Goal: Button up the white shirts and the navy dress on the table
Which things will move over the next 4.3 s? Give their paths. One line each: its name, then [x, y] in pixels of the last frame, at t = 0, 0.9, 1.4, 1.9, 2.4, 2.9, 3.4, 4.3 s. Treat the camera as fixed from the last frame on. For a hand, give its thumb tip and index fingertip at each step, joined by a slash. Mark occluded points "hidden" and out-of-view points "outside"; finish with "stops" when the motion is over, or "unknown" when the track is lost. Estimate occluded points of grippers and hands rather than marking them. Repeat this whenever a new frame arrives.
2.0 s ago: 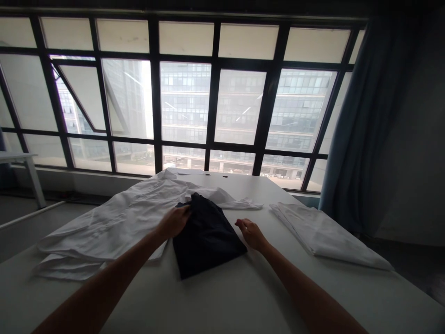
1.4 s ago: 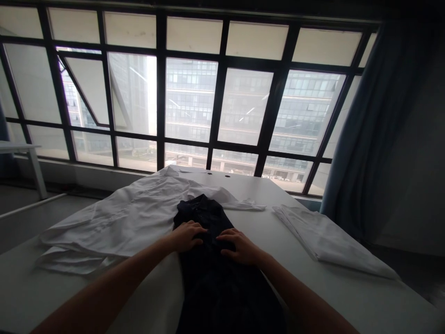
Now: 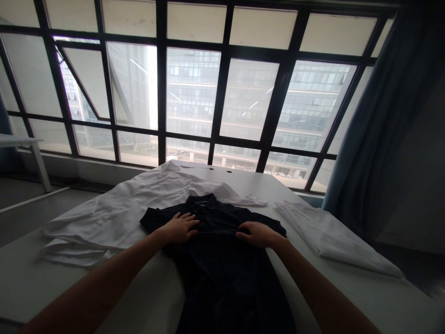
navy dress: [224, 260] [227, 270] [224, 264] [223, 257] [223, 260] [223, 261] [224, 265] [226, 272]
left hand: [196, 233]/[200, 224] [199, 222]/[193, 222] [195, 208]/[192, 207] [197, 206]/[199, 198] [197, 207]/[191, 210] [188, 206]/[186, 208] [203, 241]/[207, 238] [208, 226]/[208, 230]
right hand: [236, 236]/[238, 230] [213, 214]/[222, 220] [222, 205]/[225, 205] [229, 195]/[225, 193] [220, 202]/[225, 202] [224, 202]/[225, 202] [210, 223]/[215, 223] [214, 227]/[214, 231]

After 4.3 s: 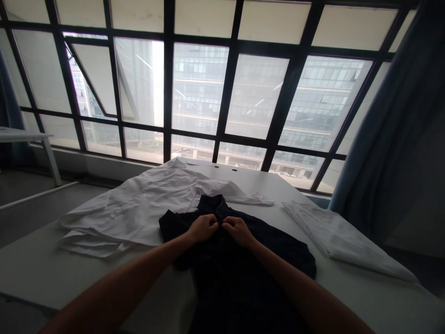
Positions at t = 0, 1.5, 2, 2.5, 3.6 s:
left hand: [217, 224]/[216, 227] [218, 229]/[216, 230] [218, 218]/[215, 221] [213, 206]/[210, 210] [219, 220]/[213, 225]
right hand: [222, 224]/[222, 229] [224, 231]/[225, 236] [231, 214]/[231, 219] [213, 227]/[223, 231] [224, 219]/[223, 223]

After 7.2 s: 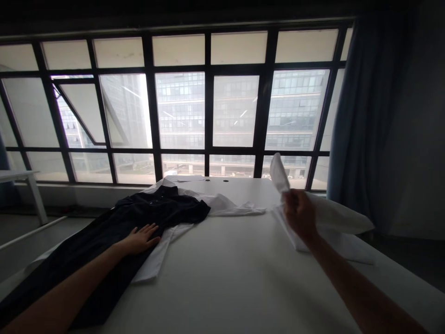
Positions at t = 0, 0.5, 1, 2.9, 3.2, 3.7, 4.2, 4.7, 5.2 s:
navy dress: [115, 237] [99, 252] stops
white shirt: [323, 212] [234, 260] [228, 263] [209, 285] [230, 286] [227, 292] [212, 288] [219, 287] [223, 297]
left hand: [158, 235]/[157, 225] [192, 246]/[198, 238] [185, 249]/[189, 245] [185, 249]/[185, 252] [142, 243]/[130, 250] [191, 260]/[200, 254] [134, 216]/[117, 233] [208, 239]/[199, 243] [214, 256]/[204, 257]
right hand: [284, 198]/[284, 199] [273, 236]/[274, 233] [299, 229]/[302, 237] [239, 257]/[243, 261] [278, 233]/[282, 239] [233, 263]/[228, 252] [248, 276]/[243, 264] [219, 224]/[230, 241] [222, 230]/[225, 229]

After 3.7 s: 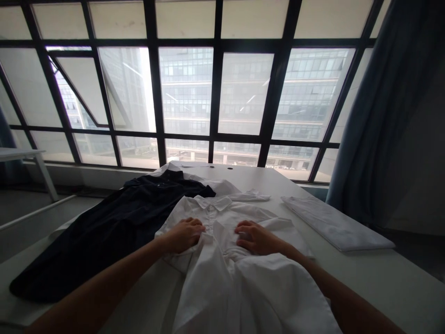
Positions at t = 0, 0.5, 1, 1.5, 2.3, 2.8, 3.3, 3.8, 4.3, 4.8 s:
white shirt: [233, 264] [221, 260] [226, 260] [229, 268] [225, 263] [224, 264] [223, 264] [220, 266] stops
left hand: [200, 236]/[207, 231] [146, 194]/[131, 208] [216, 219]/[208, 222] [221, 234]/[212, 234] [212, 213]/[205, 216] [207, 221]/[201, 219] [193, 206]/[187, 209] [199, 199]/[196, 198] [209, 210]/[210, 200] [212, 214]/[210, 221]
right hand: [240, 241]/[234, 231] [254, 251]/[249, 242] [226, 206]/[236, 222] [229, 211]/[232, 211] [236, 200]/[232, 200] [242, 194]/[245, 198] [234, 205]/[239, 209] [217, 208]/[217, 202] [219, 215]/[219, 218] [220, 214]/[220, 215]

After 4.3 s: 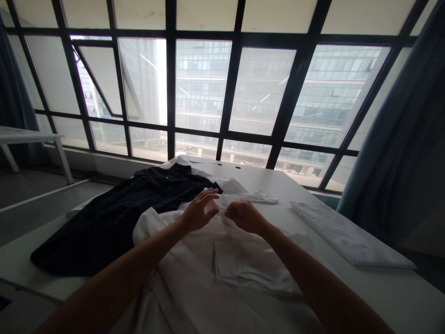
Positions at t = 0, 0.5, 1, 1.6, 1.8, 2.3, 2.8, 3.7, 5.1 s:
left hand: [218, 207]/[219, 197] [220, 211]/[217, 218] [225, 214]/[220, 219] [222, 217]/[222, 216] [222, 216]/[220, 219] [222, 221]/[221, 224] [220, 210]/[214, 219] [219, 218]/[227, 216] [226, 225]/[220, 230]
right hand: [227, 213]/[226, 216] [228, 213]/[227, 213] [225, 215]/[225, 216] [226, 217]/[224, 217] [224, 218]/[222, 216] [229, 221]/[227, 220] [226, 215]/[222, 215] [243, 196]/[244, 196] [227, 231]/[234, 236]

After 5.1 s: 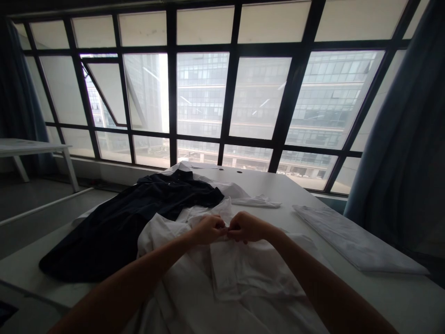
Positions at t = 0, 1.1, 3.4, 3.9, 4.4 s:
white shirt: [226, 274] [226, 273] [153, 195] [146, 197] [146, 197]
left hand: [227, 230]/[221, 236] [226, 232]/[227, 236] [174, 229]/[178, 210] [194, 210]/[198, 206] [195, 207]/[198, 202]
right hand: [229, 236]/[235, 241] [229, 235]/[225, 228] [230, 199]/[229, 194] [311, 222]/[313, 222] [306, 228]/[307, 234]

